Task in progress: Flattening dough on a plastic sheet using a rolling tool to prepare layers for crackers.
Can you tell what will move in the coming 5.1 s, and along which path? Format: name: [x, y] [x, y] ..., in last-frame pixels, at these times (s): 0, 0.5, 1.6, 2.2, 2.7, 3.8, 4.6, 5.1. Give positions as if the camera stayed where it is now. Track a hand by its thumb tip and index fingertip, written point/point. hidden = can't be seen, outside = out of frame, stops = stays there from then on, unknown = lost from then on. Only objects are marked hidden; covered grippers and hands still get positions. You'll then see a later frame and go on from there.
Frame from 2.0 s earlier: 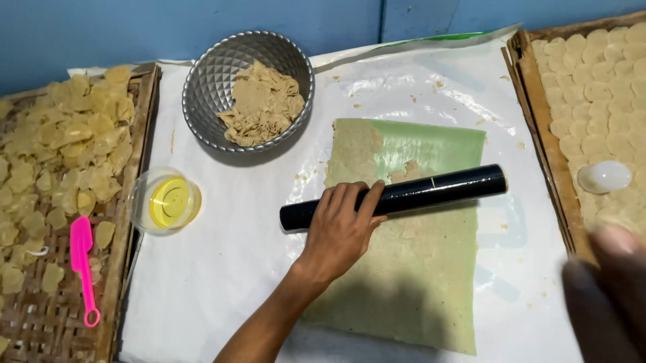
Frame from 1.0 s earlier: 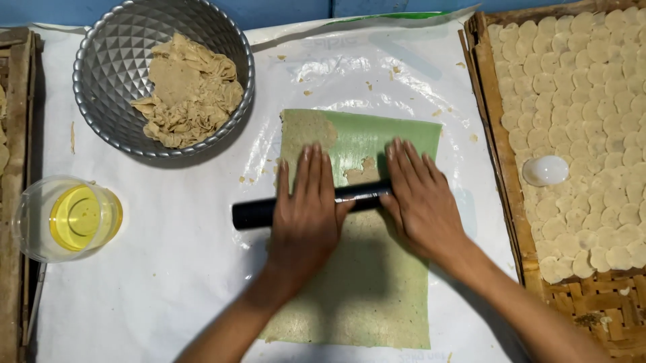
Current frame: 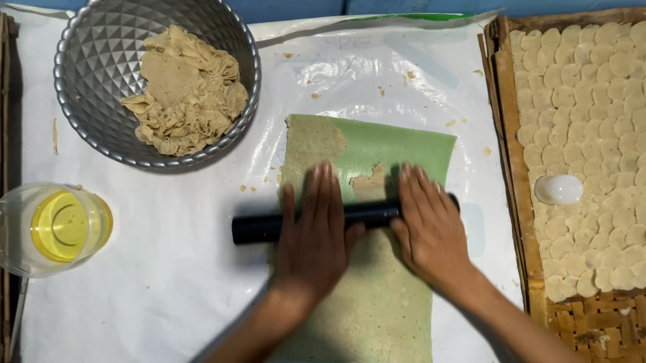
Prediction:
black rolling pin: [346, 218] [347, 222] [345, 157] [336, 202] [329, 168] [369, 114] [324, 138] [324, 152]
left hand: [364, 223]/[334, 177] [361, 241]/[336, 194] [350, 173]/[350, 136] [346, 218]/[339, 184] [358, 157]/[319, 115] [355, 162]/[332, 139] [323, 186]/[297, 169] [318, 201]/[295, 181]
right hand: [387, 217]/[401, 173] [391, 237]/[406, 190] [410, 44]/[421, 26] [418, 190]/[413, 155] [377, 142]/[386, 98] [421, 105]/[411, 78] [395, 121]/[396, 111] [393, 137]/[388, 129]

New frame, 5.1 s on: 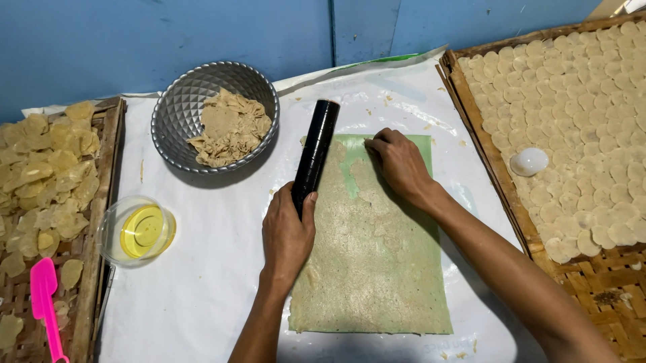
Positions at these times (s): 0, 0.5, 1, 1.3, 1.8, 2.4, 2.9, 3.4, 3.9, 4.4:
black rolling pin: [313, 161] [325, 160] [329, 167] [332, 168] [323, 168] [326, 158] [333, 172] [329, 195] [341, 219] [347, 192]
left hand: [311, 196]/[296, 188] [320, 194]/[303, 182] [335, 176]/[322, 154] [337, 179]/[330, 154] [336, 179]/[319, 146] [344, 143]/[312, 123] [339, 183]/[327, 159] [333, 183]/[307, 163] [358, 251]/[329, 209] [341, 210]/[331, 181]
right hand: [370, 154]/[366, 149] [368, 166]/[367, 164] [374, 193]/[368, 180] [383, 152]/[379, 146] [364, 156]/[369, 122] [362, 128]/[367, 103] [388, 126]/[382, 104] [358, 170]/[355, 141] [392, 238]/[384, 195] [390, 332]/[367, 280]

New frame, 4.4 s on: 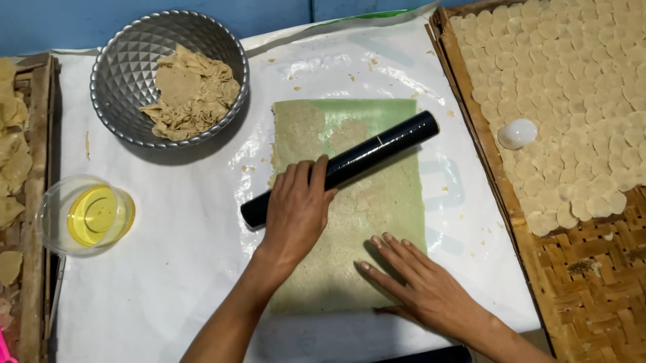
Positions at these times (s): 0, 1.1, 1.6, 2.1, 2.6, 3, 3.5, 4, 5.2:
black rolling pin: [340, 169] [352, 182] [360, 189] [365, 190] [378, 222] [389, 245] [380, 226] [382, 226] [267, 263]
green plastic sheet with flattened dough: [348, 204] [338, 181] stops
left hand: [333, 188]/[322, 156] [353, 170]/[322, 141] [362, 183]/[329, 149] [336, 149]/[297, 114] [362, 209]/[328, 175] [383, 265]/[351, 223] [375, 271]/[348, 231] [369, 242]/[368, 211] [271, 324]/[235, 302]
right hand: [380, 311]/[360, 264] [367, 154]/[370, 121] [375, 168]/[380, 134] [358, 152]/[371, 113] [389, 208]/[394, 174] [409, 268]/[414, 224] [390, 225]/[394, 184] [394, 231]/[390, 191] [167, 271]/[156, 226]

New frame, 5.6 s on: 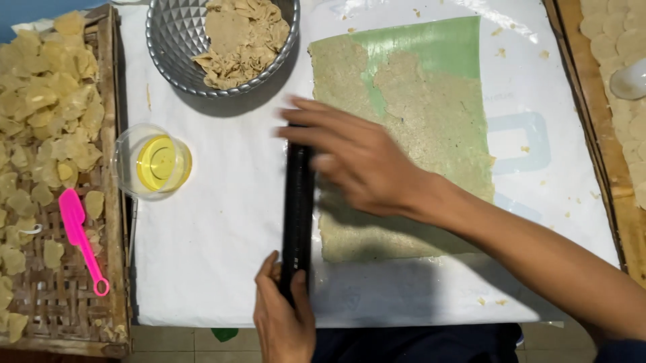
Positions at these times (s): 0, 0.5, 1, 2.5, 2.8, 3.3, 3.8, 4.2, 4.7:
black rolling pin: [298, 210] [352, 229] [304, 212] [299, 54] [300, 55] [298, 63] [295, 67] [301, 77] [304, 74]
left hand: [300, 277]/[274, 257] [346, 292]/[319, 266] [297, 272]/[297, 262] [310, 122]/[312, 102] [310, 122]/[315, 107] [308, 123]/[311, 104] [307, 125]/[310, 109] [308, 130]/[312, 111] [311, 128]/[316, 109]
right hand: [320, 163]/[278, 137] [328, 270]/[309, 220] [285, 261]/[265, 206] [538, 200]/[525, 165] [543, 189]/[546, 152] [532, 163]/[543, 160] [533, 138]/[540, 129] [512, 4]/[515, 28] [415, 86]/[420, 90]

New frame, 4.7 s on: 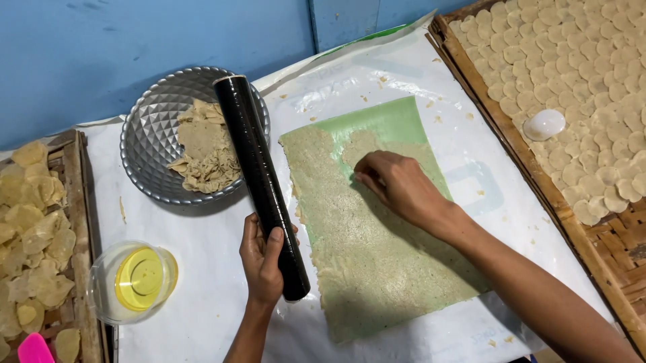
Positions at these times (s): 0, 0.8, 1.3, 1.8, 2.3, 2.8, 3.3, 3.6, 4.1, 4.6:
green plastic sheet with flattened dough: [380, 215] [380, 215] [380, 218] [388, 236] stops
right hand: [357, 177]/[362, 178] [359, 184]/[361, 181] [360, 117]/[354, 109] [392, 175]/[389, 172] [378, 207]/[374, 203] [380, 208]/[376, 204] [344, 229]/[332, 215] [304, 246]/[306, 221] [311, 229]/[310, 204] [308, 212]/[306, 189]

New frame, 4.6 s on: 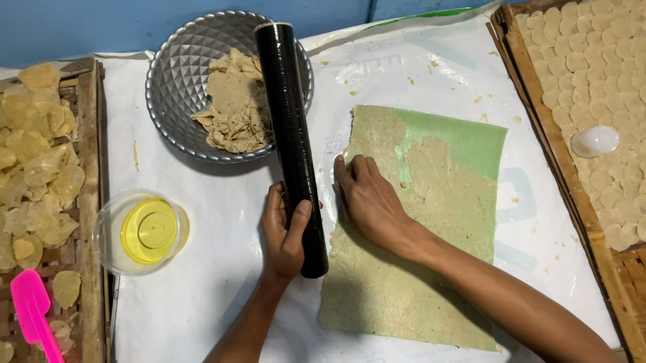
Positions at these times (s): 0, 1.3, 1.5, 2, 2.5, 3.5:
black rolling pin: [293, 151] [293, 155] [290, 154] [290, 151] [292, 152] [389, 189]
left hand: [303, 203]/[303, 188] [305, 207]/[303, 192] [304, 204]/[303, 191] [304, 201]/[303, 187] [305, 201]/[303, 187] [368, 202]/[373, 172]
right hand: [338, 185]/[338, 161] [438, 158]/[430, 151] [424, 181]/[417, 171] [411, 195]/[397, 184] [412, 197]/[401, 191] [444, 184]/[442, 171]

